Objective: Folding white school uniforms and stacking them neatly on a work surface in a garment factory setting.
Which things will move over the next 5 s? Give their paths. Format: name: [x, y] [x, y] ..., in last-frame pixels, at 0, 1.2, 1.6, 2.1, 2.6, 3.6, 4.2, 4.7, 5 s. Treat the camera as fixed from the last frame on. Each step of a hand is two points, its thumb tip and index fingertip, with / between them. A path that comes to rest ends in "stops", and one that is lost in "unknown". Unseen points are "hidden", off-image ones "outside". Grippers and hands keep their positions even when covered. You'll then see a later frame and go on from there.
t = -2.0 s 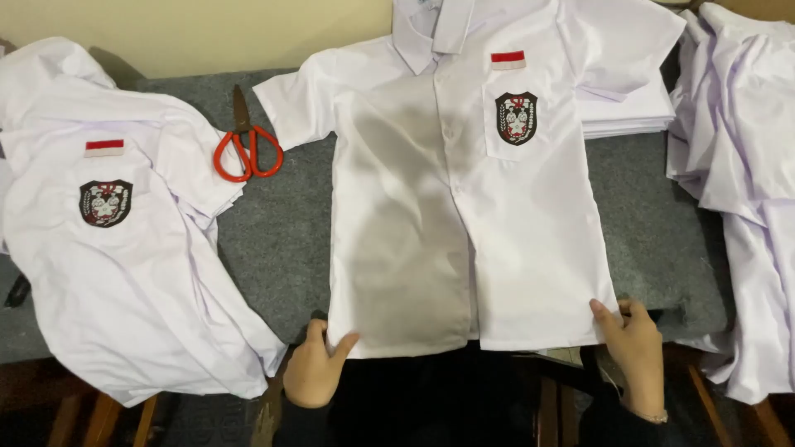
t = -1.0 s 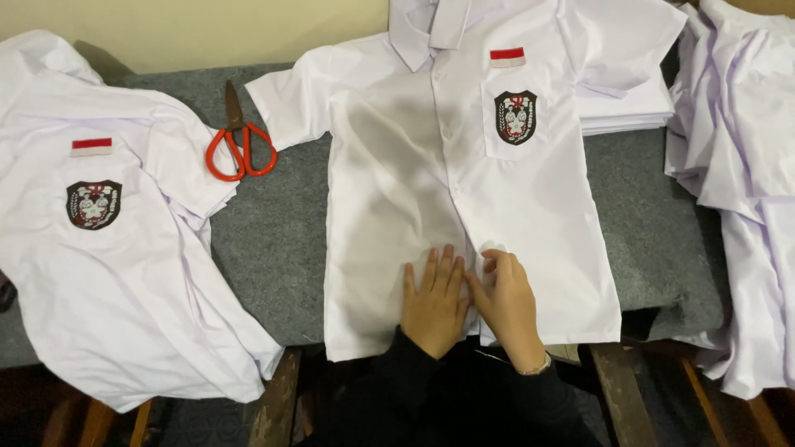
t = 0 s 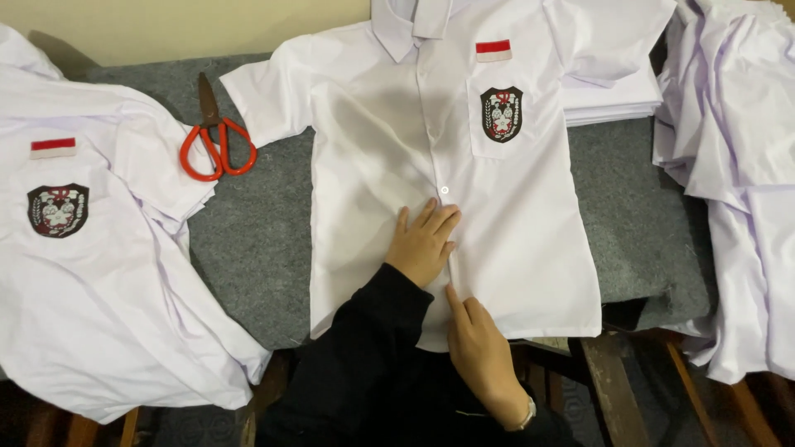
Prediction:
left hand: [452, 243]/[458, 214] [449, 231]/[452, 202] [459, 247]/[453, 200] [465, 266]/[453, 198] [464, 337]/[446, 272] [453, 263]/[445, 261] stops
right hand: [458, 319]/[449, 285] [529, 285]/[543, 261] [591, 275]/[597, 290] [584, 305]/[591, 319] [496, 296]/[501, 282] [462, 263]/[463, 261] [461, 264]/[459, 258] [453, 268]/[456, 260] [452, 266]/[458, 263]

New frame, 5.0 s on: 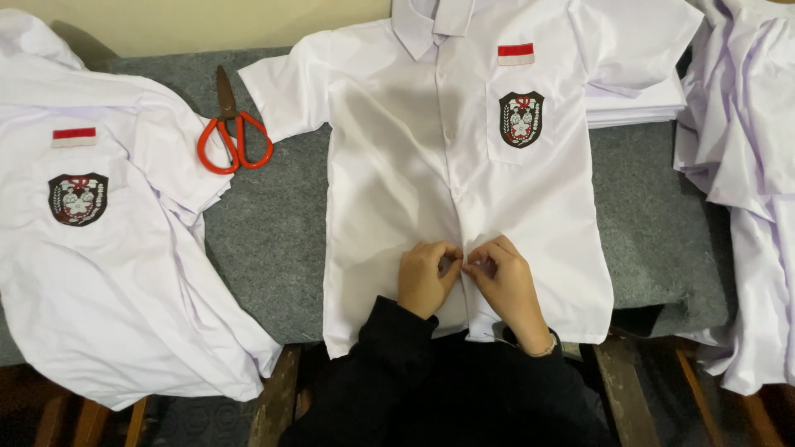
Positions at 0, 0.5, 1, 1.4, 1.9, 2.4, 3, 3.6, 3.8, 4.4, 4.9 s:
left hand: [460, 261]/[460, 258] [471, 261]/[458, 259] [465, 258]/[457, 255] [466, 259]/[459, 255] [465, 260]/[460, 253] [458, 261]/[457, 248] [464, 268]/[460, 252] [459, 266]/[456, 245] [459, 266]/[451, 244] [470, 270]/[457, 248] [468, 270]/[457, 260]
right hand: [465, 267]/[472, 263] [467, 265]/[477, 256] [467, 265]/[484, 249] [467, 263]/[481, 248] [464, 260]/[479, 249] [465, 263]/[475, 247] [465, 259]/[471, 247] [466, 255]/[465, 251] stops

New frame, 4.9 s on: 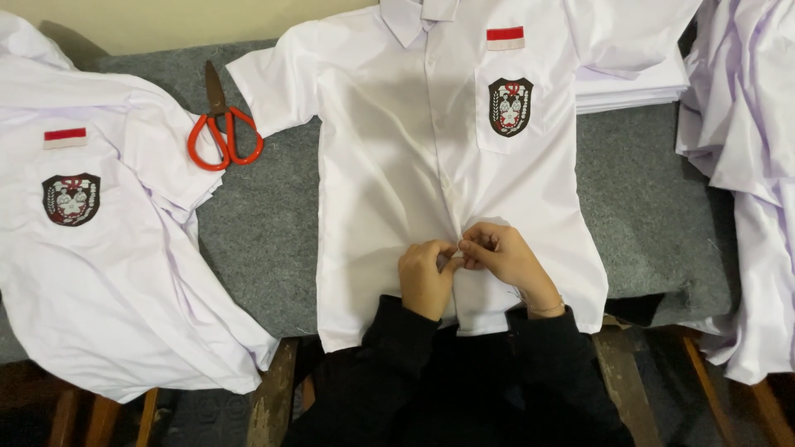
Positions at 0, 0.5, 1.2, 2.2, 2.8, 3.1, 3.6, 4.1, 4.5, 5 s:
left hand: [464, 263]/[452, 253] [462, 262]/[455, 254] [457, 262]/[444, 242] [459, 258]/[442, 241] [453, 255]/[438, 237] [457, 252]/[440, 229] [453, 254]/[444, 236] [458, 344]/[451, 350] [448, 321]/[461, 326] [470, 354]/[464, 347]
right hand: [459, 245]/[457, 245] [461, 246]/[460, 245] [461, 244]/[459, 245] [464, 246]/[457, 242] [463, 255]/[459, 247] [464, 255]/[461, 246] [458, 257]/[467, 246] [506, 295]/[507, 299] [479, 337]/[469, 330] [482, 348]/[480, 336]

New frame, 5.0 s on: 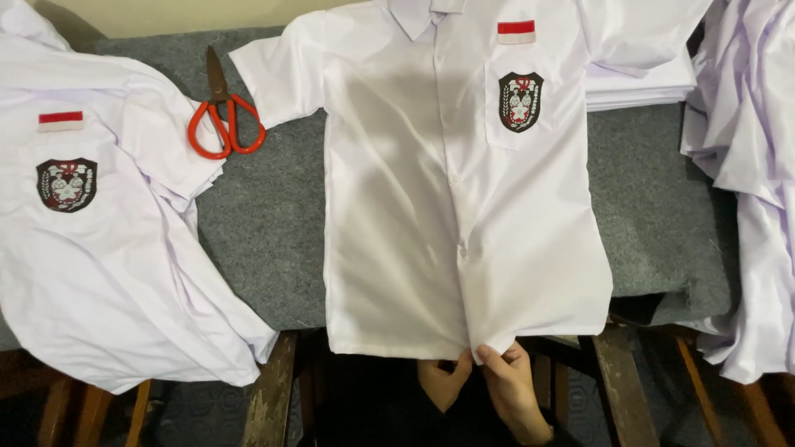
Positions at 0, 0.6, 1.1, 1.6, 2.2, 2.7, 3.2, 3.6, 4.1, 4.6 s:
left hand: [469, 352]/[463, 346] [440, 234]/[440, 231] [441, 208]/[442, 172] [460, 214]/[439, 171] [448, 198]/[442, 167] [445, 191]/[444, 164] [469, 240]/[470, 218] [477, 261]/[473, 200] [479, 256]/[477, 231] [475, 281]/[465, 220]
right hand: [481, 347]/[480, 334] [452, 348]/[469, 320] [459, 347]/[466, 335] [481, 349]/[475, 351] [485, 331]/[473, 313] [474, 335]/[471, 333] [473, 338]/[470, 358] [474, 339]/[473, 368] [527, 283]/[519, 260] [476, 261]/[482, 226]

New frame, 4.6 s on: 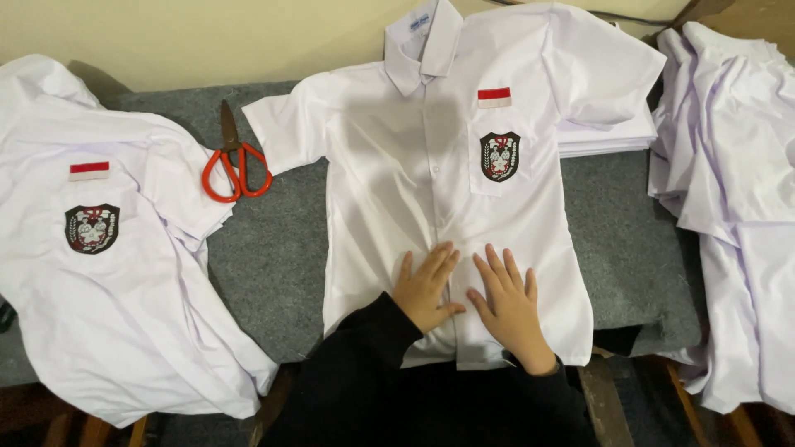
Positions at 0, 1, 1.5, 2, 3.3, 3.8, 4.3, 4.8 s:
white short-sleeved school shirt: [443, 211] [448, 211] [446, 229] [451, 230] [443, 258] [442, 254] [447, 271] [446, 273]
left hand: [467, 308]/[457, 251] [340, 349]/[343, 354] [343, 386]/[327, 394] [452, 295]/[445, 280] [305, 265]/[295, 250] [277, 237]/[269, 231] [254, 254]/[215, 252] [224, 242]/[187, 222]
right hand: [468, 290]/[473, 256] [581, 336]/[578, 348] [577, 358]/[591, 351] [462, 281]/[462, 273] [600, 243]/[590, 227] [597, 192]/[593, 211] [642, 231]/[666, 220] [659, 221]/[691, 213]

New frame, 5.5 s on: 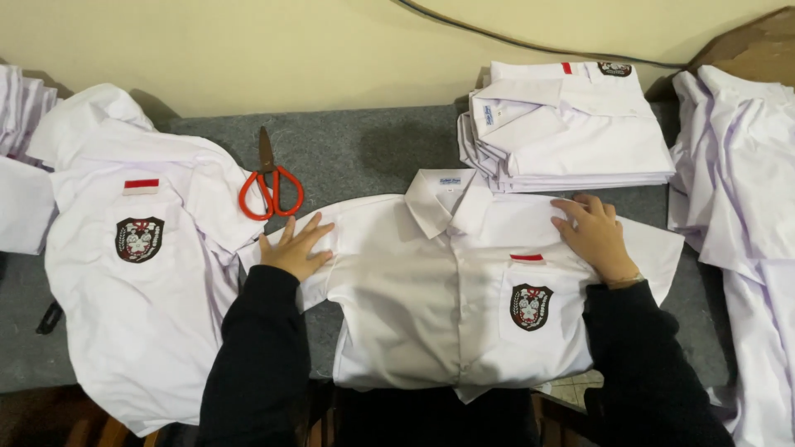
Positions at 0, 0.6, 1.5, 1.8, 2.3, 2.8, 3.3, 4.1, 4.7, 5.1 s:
white short-sleeved school shirt: [460, 300] [461, 299] [462, 288] [463, 291] [463, 288] [463, 286] [463, 288] [461, 275] [507, 329] [452, 275]
left hand: [329, 252]/[333, 226] [355, 207]/[347, 201] [382, 175]/[381, 173] [410, 189]/[406, 177] [409, 168]/[410, 162] [409, 173]/[415, 166] [415, 183]/[418, 177] [354, 170]/[342, 171] [279, 292]/[275, 257] [355, 204]/[344, 176]
right hand: [555, 221]/[557, 204] [550, 202]/[553, 205] [540, 176]/[542, 156] [491, 187]/[507, 169] [502, 177]/[518, 167] [510, 178]/[526, 168] [515, 183]/[530, 172] [565, 189]/[575, 174] unknown

